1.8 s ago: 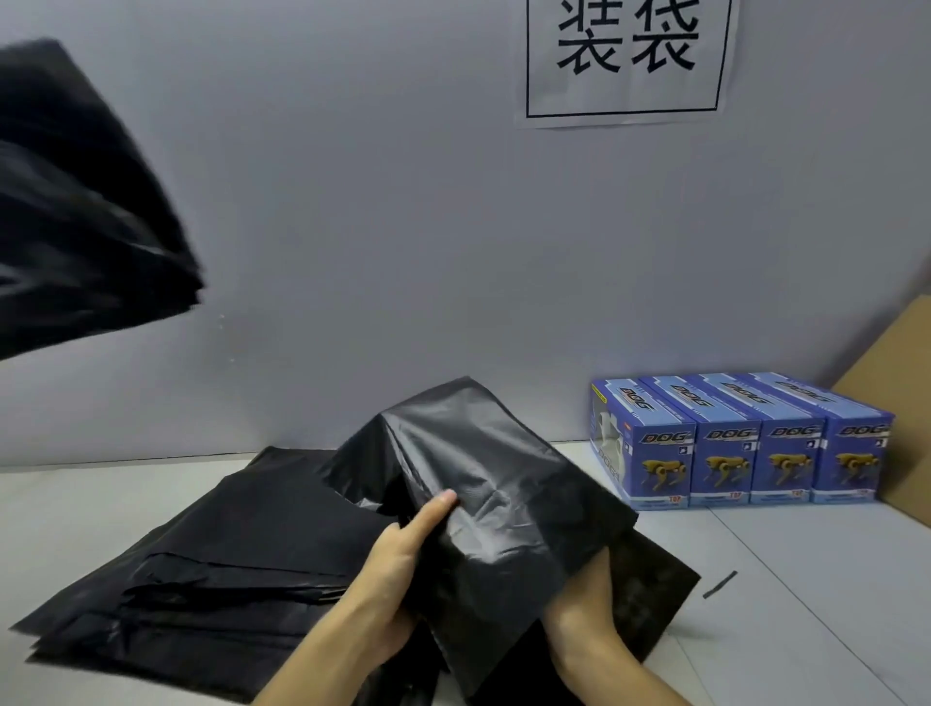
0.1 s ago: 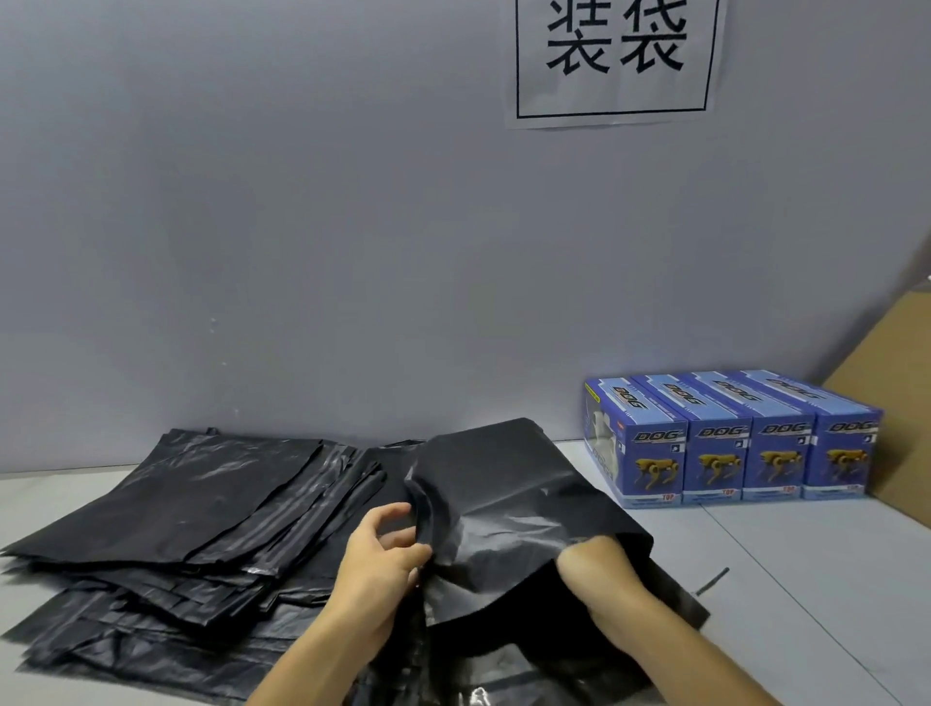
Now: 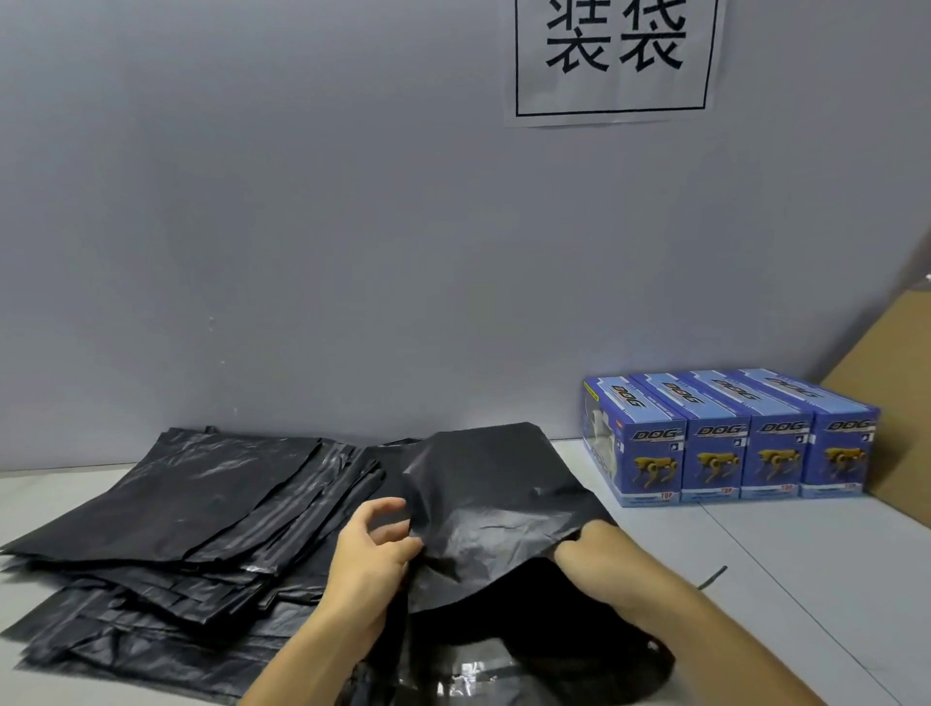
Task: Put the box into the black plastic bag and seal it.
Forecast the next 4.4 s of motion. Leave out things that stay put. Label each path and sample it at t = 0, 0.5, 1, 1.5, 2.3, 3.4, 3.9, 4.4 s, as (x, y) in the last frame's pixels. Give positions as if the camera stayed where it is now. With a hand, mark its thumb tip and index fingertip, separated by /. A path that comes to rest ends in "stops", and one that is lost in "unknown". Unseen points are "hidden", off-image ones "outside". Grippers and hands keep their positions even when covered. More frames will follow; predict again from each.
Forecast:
black plastic mailer bag: (509, 546) (507, 557) (525, 549) (543, 533) (518, 531) (509, 507) (513, 506) (515, 501)
left hand: (417, 554)/(411, 512) (393, 545)/(407, 530) (526, 598)/(532, 489) (539, 520)/(539, 463) (382, 579)/(473, 571) (417, 513)/(419, 544) (438, 569)/(462, 522) (463, 490)/(472, 514)
right hand: (562, 553)/(568, 564) (612, 524)/(586, 529) (558, 575)/(540, 507) (608, 495)/(591, 481) (621, 564)/(600, 566) (595, 517)/(601, 526) (584, 515)/(570, 496) (560, 498)/(577, 469)

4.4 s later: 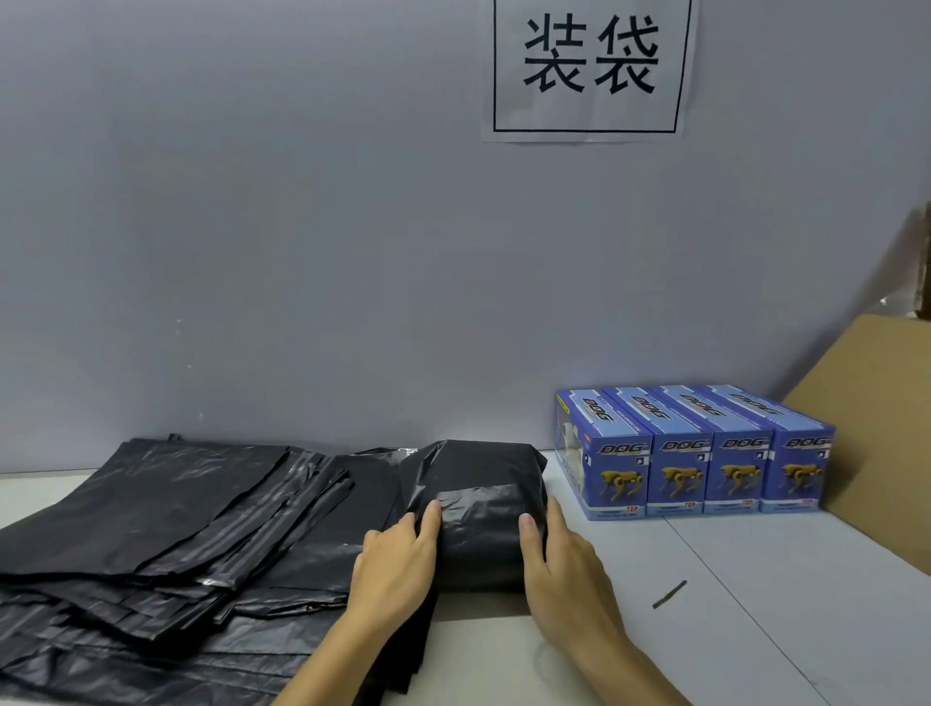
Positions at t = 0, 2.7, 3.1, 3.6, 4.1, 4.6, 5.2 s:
blue toy dog box: (604, 451) (604, 451) (604, 451) (594, 460) (550, 446) (554, 511) (556, 521)
black plastic mailer bag: (143, 507) (143, 507) (143, 507) (143, 507) (143, 507) (154, 515) (276, 512)
left hand: (428, 502)/(437, 527) (423, 565)/(404, 581) (416, 528)/(420, 519) (409, 540)/(411, 540) (439, 558)/(431, 535) (322, 509)/(309, 494) (386, 551)/(360, 550)
right hand: (524, 512)/(543, 483) outside (625, 436)/(604, 442) (568, 433)/(583, 403) (576, 408)/(570, 398) (622, 488)/(602, 476) (618, 487)/(601, 480)

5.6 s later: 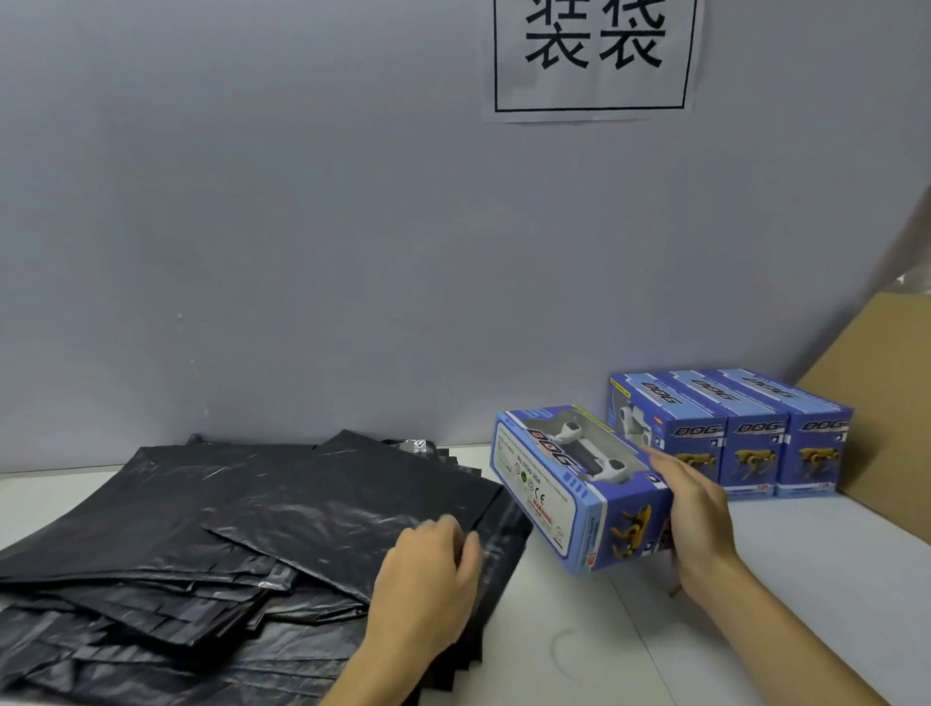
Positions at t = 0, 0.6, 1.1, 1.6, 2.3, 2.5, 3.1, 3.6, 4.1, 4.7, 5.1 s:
blue toy dog box: (582, 488) (495, 512) (565, 504) (600, 511) (583, 549) (576, 552) (536, 521) (528, 519) (534, 538) (515, 534) (520, 520)
black plastic mailer bag: (371, 517) (336, 506) (336, 506) (366, 518) (349, 518) (364, 512) (376, 493) (363, 469) (407, 483) (417, 484) (456, 492)
left hand: (474, 519)/(463, 554) (406, 473)/(437, 483) (430, 484)/(443, 486) (449, 566)/(442, 521) (433, 520)/(436, 500) (460, 518)/(457, 483) (472, 532)/(472, 466) (455, 530)/(487, 449) (474, 538)/(499, 476) (404, 455)/(415, 474) (447, 476)/(457, 483)
right hand: (650, 457)/(629, 448) (578, 448)/(566, 425) (627, 460)/(623, 447) (664, 456)/(668, 456) (615, 476)/(608, 500) (608, 475)/(603, 501) (591, 467)/(603, 465) (575, 473)/(592, 471) (558, 487)/(579, 483) (542, 487)/(560, 480) (538, 494)/(555, 465)

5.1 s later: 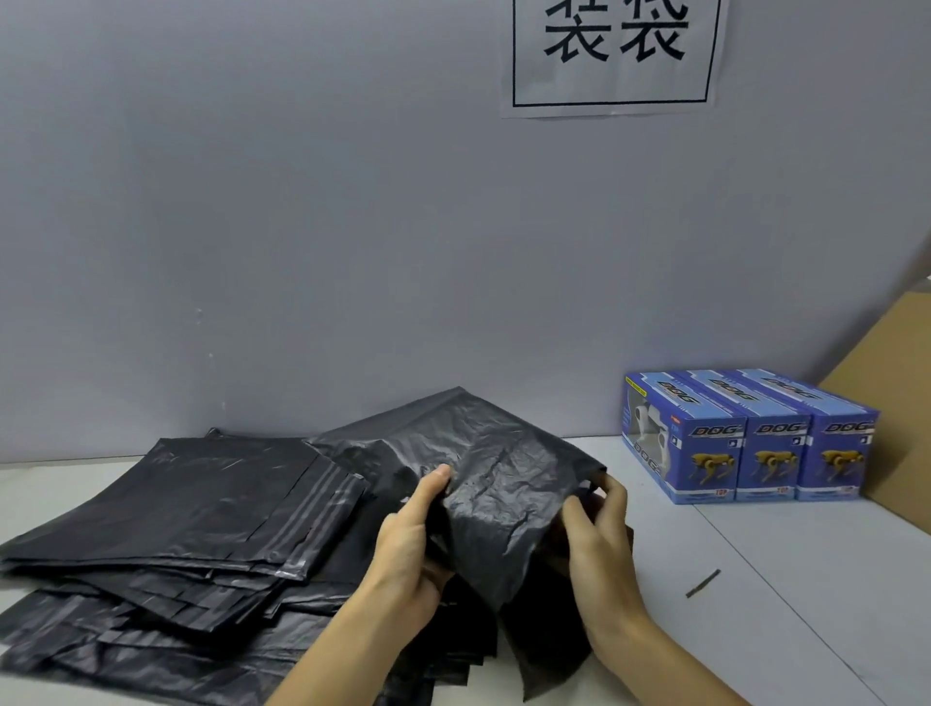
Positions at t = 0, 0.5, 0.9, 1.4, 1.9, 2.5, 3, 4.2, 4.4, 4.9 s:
black plastic mailer bag: (473, 488) (465, 489) (512, 504) (531, 508) (516, 523) (514, 502) (506, 483) (497, 507) stops
left hand: (463, 471)/(473, 479) (433, 468)/(451, 474) (490, 492)/(507, 504) (500, 502)/(493, 503) (402, 492)/(425, 461) (477, 545)/(498, 539) (425, 463)/(445, 466) (410, 513)/(402, 539) (417, 503)/(409, 521) (438, 554)/(467, 516)
right hand: (554, 492)/(571, 463) (509, 503)/(508, 508) (549, 516)/(523, 508) (539, 518)/(530, 496) (605, 477)/(581, 475) (622, 534)/(604, 535) (607, 483)/(593, 473) (575, 518)/(602, 535) (571, 511)/(581, 523) (569, 536)/(535, 504)

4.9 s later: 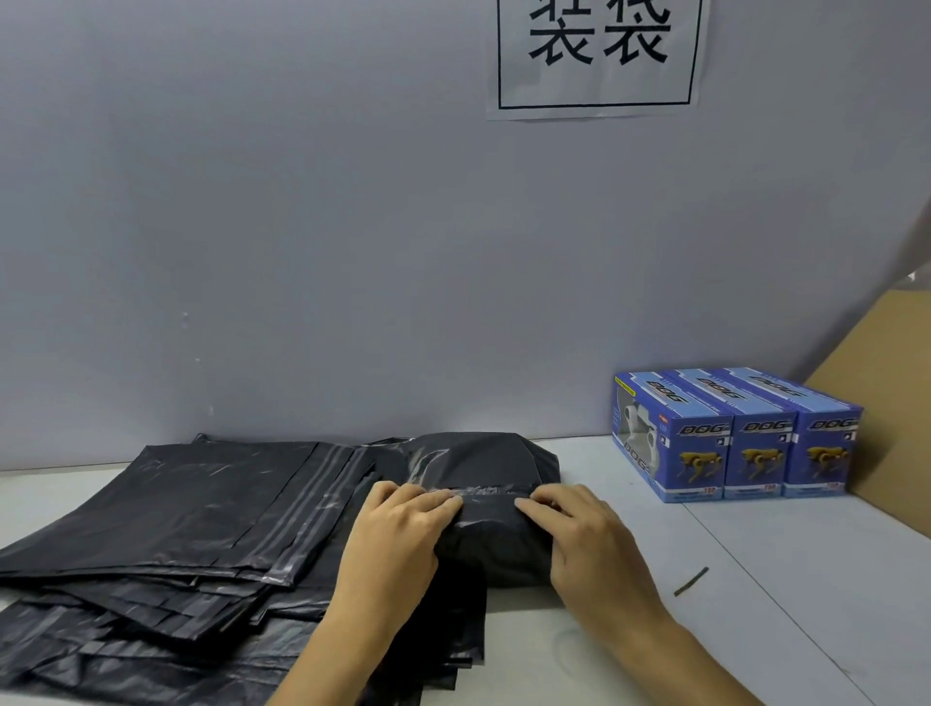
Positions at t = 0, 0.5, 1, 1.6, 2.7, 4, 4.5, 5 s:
black plastic mailer bag: (487, 505) (484, 503) (488, 475) (543, 481) hidden hidden hidden hidden
blue toy dog box: (672, 434) (672, 434) (672, 434) (672, 434) (672, 434) (638, 441) (535, 474) (499, 501)
left hand: (427, 557)/(456, 518) (458, 495)/(442, 483) (444, 491)/(458, 468) (441, 494)/(449, 537) (420, 516)/(423, 551) (430, 516)/(427, 553) (404, 471)/(416, 464) (428, 470)/(447, 472)
right hand: (558, 536)/(524, 505) (520, 513)/(540, 468) (538, 488)/(538, 471) (623, 442)/(608, 449) outside (633, 402)/(623, 396) (610, 432)/(590, 425) (588, 455)/(574, 448)

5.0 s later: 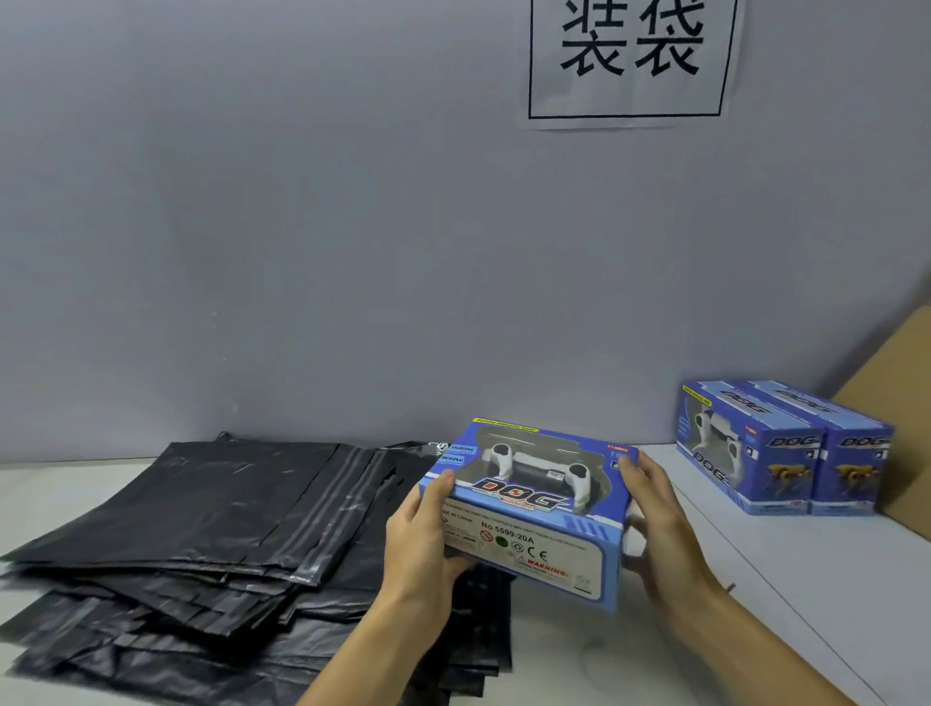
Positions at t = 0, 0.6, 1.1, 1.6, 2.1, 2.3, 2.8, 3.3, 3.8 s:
blue toy dog box: (527, 509) (591, 518) (619, 513) (647, 506) (639, 512) (632, 514) (619, 543) (623, 541) (593, 529)
black plastic mailer bag: (218, 509) (211, 509) (323, 508) (411, 517) (407, 515) (402, 513) (394, 516) (407, 504) (414, 505)
left hand: (455, 476)/(473, 479) (330, 497)/(308, 476) (477, 561)/(428, 526) (500, 570)/(474, 534) (475, 530)/(471, 541) (469, 524)/(469, 514) (472, 545)/(472, 542) (513, 553)/(512, 491) (528, 561)/(519, 499)
right hand: (617, 466)/(601, 458) (659, 467)/(638, 476) (693, 462)/(677, 476) (726, 464)/(712, 474) (712, 462)/(695, 480) (703, 466)/(674, 483) (675, 481)/(644, 502) (660, 471)/(648, 519) (647, 469)/(639, 486)

